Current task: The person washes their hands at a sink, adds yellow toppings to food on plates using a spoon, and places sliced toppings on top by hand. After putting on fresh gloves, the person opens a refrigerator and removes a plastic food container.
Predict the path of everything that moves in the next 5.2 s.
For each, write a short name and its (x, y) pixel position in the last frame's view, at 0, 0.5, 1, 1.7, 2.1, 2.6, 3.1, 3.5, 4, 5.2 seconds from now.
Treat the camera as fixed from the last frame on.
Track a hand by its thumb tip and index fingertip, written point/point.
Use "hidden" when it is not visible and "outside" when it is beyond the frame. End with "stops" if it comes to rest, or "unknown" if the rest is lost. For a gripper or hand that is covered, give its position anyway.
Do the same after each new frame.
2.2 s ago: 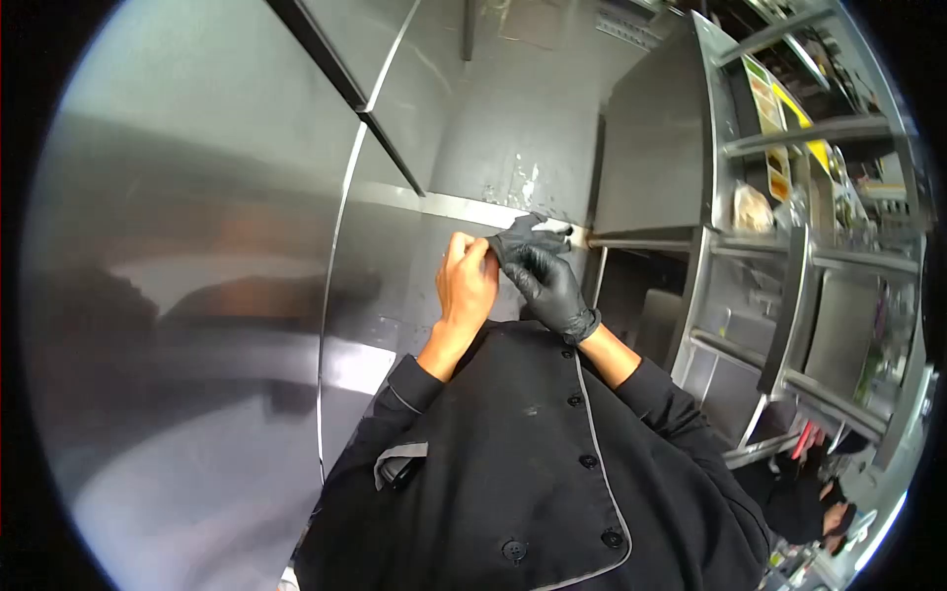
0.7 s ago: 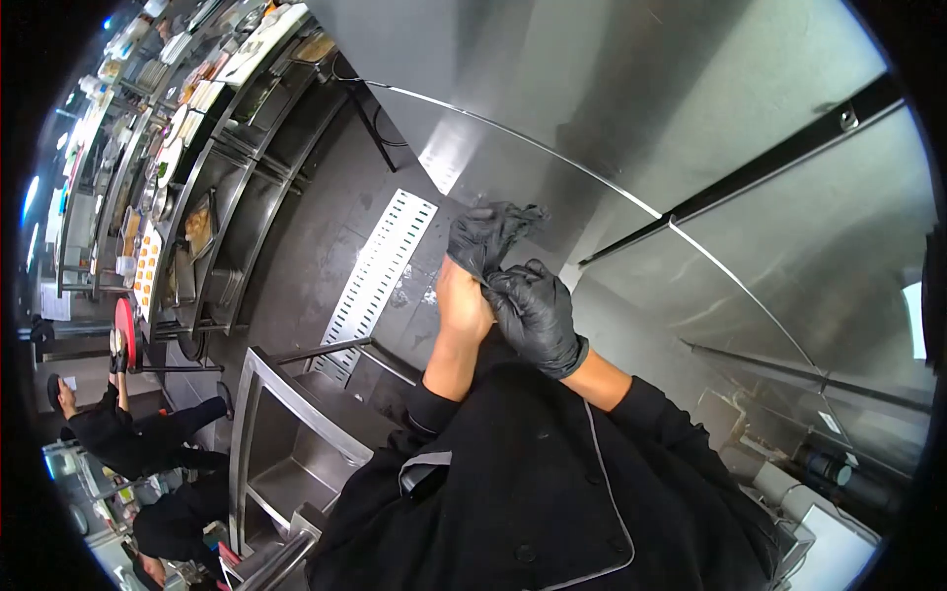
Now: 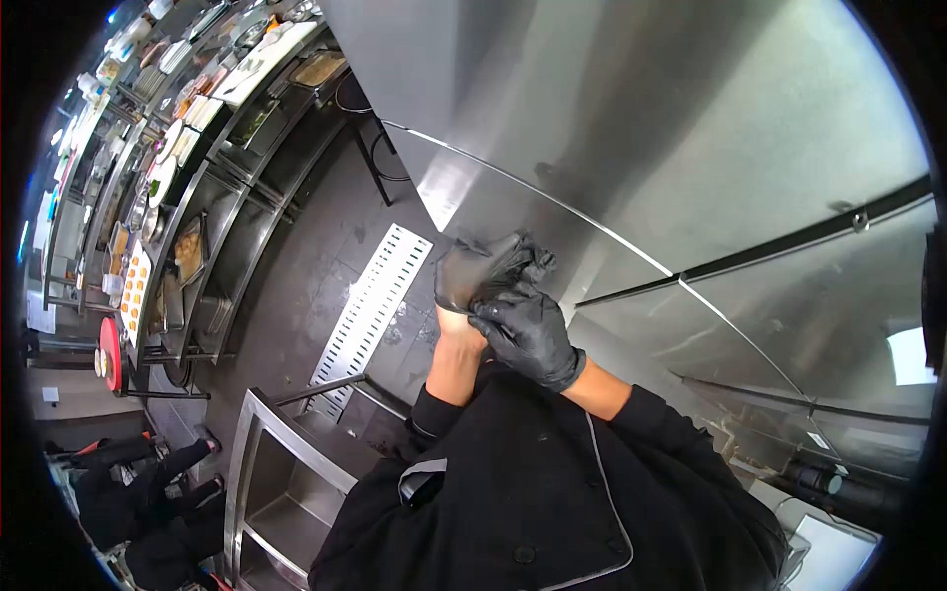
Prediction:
stainless steel refrigerator door: (629, 103) (629, 103) (629, 103) (629, 103) (629, 103) (629, 103) (629, 103) (604, 48) (148, 177) hidden
stainless steel refrigerator door: (836, 318) (836, 318) (836, 318) (836, 318) (836, 318) (836, 318) (836, 318) (836, 318) (836, 318) (909, 274)
left hand: (471, 249)/(501, 236) (402, 232)/(428, 205) (373, 183)/(402, 154) (330, 184)/(380, 171) (389, 159)/(439, 139) (458, 196)/(488, 183) (522, 298)/(517, 274) (464, 361)/(470, 299) (311, 377)/(315, 354) (303, 319)/(312, 318)
right hand: (484, 319)/(482, 307) (511, 181)/(512, 175) (420, 261)/(417, 251) (404, 277)/(404, 262) (426, 264)/(431, 232) (460, 297)/(473, 289) (619, 348)/(625, 309) (653, 344)/(670, 306) (599, 334)/(592, 297) (710, 206)/(721, 199)

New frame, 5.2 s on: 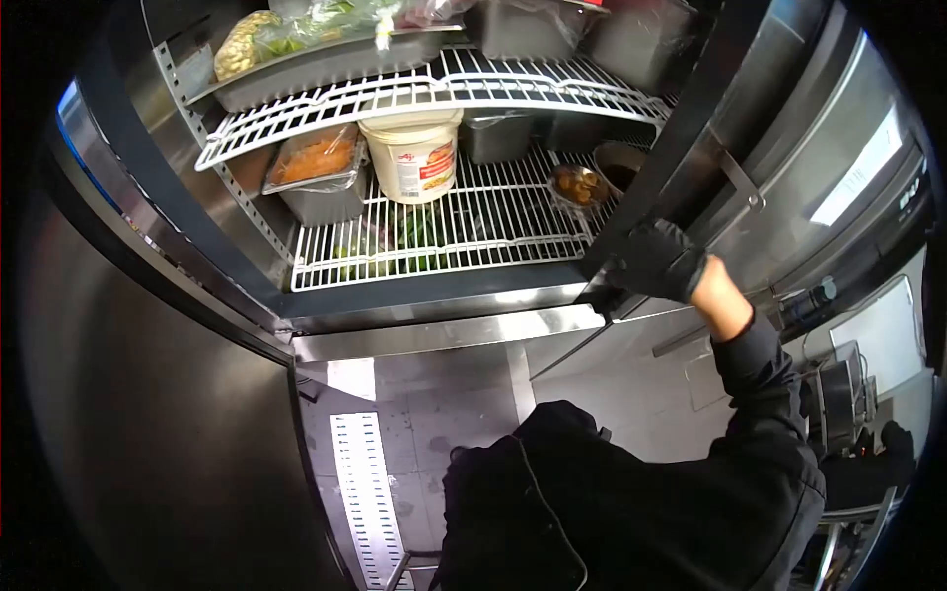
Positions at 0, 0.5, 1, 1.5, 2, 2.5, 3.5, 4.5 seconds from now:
stainless steel refrigerator door: (806, 192) (849, 294) (844, 335) (822, 377) stops
left hand: (340, 559)/(344, 551) (471, 414)/(471, 404) (599, 380)/(589, 385) (676, 357)/(686, 378) (656, 354)/(661, 335) (565, 319)/(580, 285) (349, 253)/(374, 207) (443, 243)/(453, 249)
right hand: (618, 270)/(621, 255) (632, 476)/(644, 472) (715, 489)/(709, 487) (684, 397)/(674, 390) (682, 365)/(674, 356) (602, 441)/(599, 422) (487, 286)/(471, 250) outside

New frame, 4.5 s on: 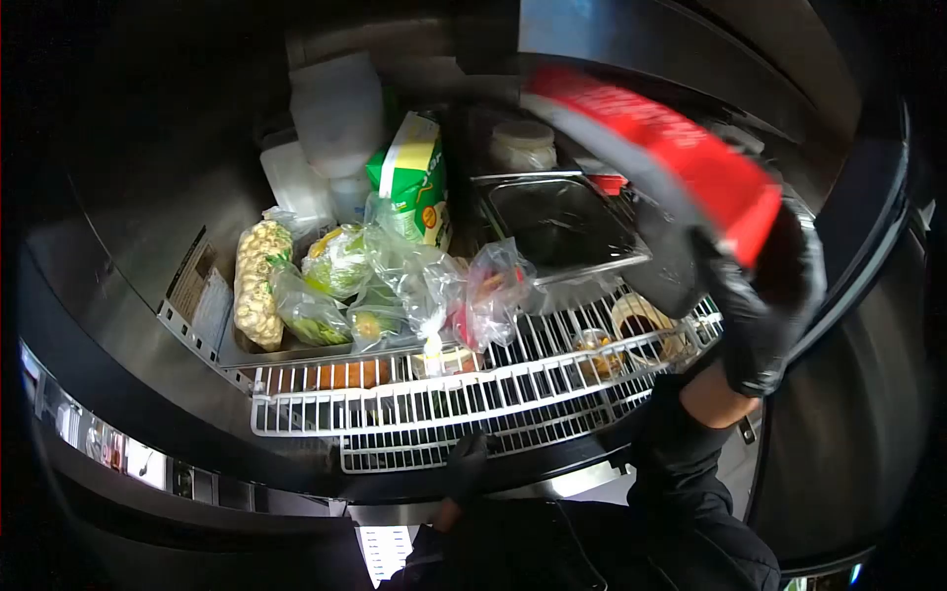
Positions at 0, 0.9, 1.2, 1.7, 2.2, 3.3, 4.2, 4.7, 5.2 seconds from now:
red cardboard box: (658, 155) (538, 188) stops
left hand: (481, 439)/(490, 441) (449, 442)/(469, 411) (461, 475)/(497, 443) (505, 481)/(534, 450) (468, 479)/(453, 442) (556, 508)/(522, 477) (578, 463)/(547, 460) (680, 406)/(664, 403) (689, 508)/(679, 504)
right hand: (698, 235)/(748, 171) (517, 500)/(508, 484) (536, 473)/(526, 464) (545, 464)/(538, 460) (565, 491)/(550, 469) (623, 521)/(598, 521) (592, 537)/(572, 534) (603, 530)/(584, 536) (609, 531)/(596, 544)

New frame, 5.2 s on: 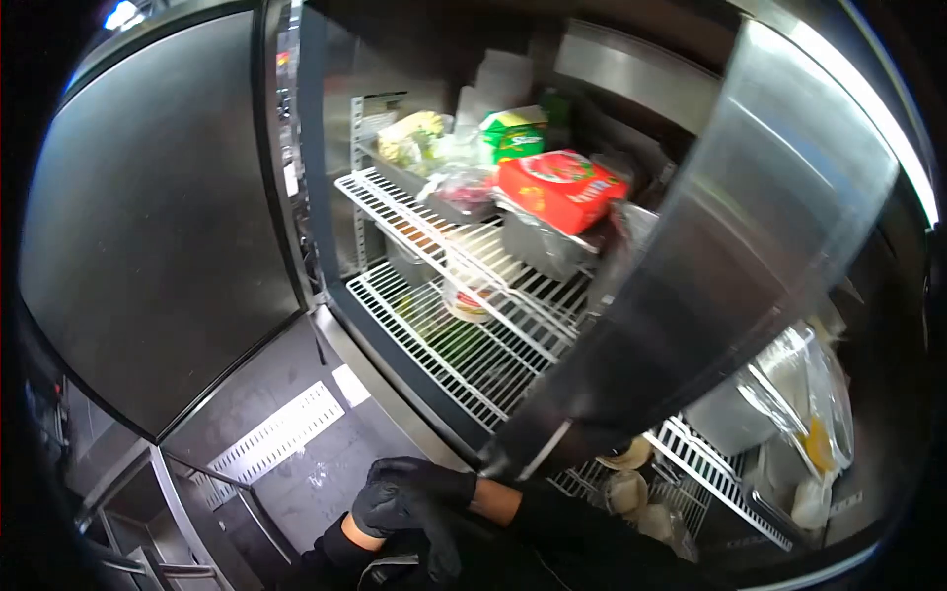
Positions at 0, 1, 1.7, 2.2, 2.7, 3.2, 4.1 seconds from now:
stainless steel refrigerator door: (163, 222) (163, 222) (163, 222) (163, 222) (163, 222) (163, 222) (233, 303)
white lidded plastic food container: (472, 109) (472, 109) (474, 107) (479, 74) (411, 182) (410, 529) hidden
translucent plastic tub: (505, 78) (505, 78) (506, 73) (521, 93) (524, 82) stops
left hand: (428, 495)/(432, 487) (354, 144)/(366, 131) (432, 74)/(441, 68) (450, 62)/(455, 47) (351, 226)/(356, 205) (234, 428)/(242, 427) (296, 478)/(315, 487)
right hand: (395, 484)/(378, 478) (480, 64)/(492, 51) (500, 28)/(506, 18) (510, 61)/(535, 54) (350, 127)/(370, 123) (410, 519)/(407, 513) (378, 561)/(386, 552)

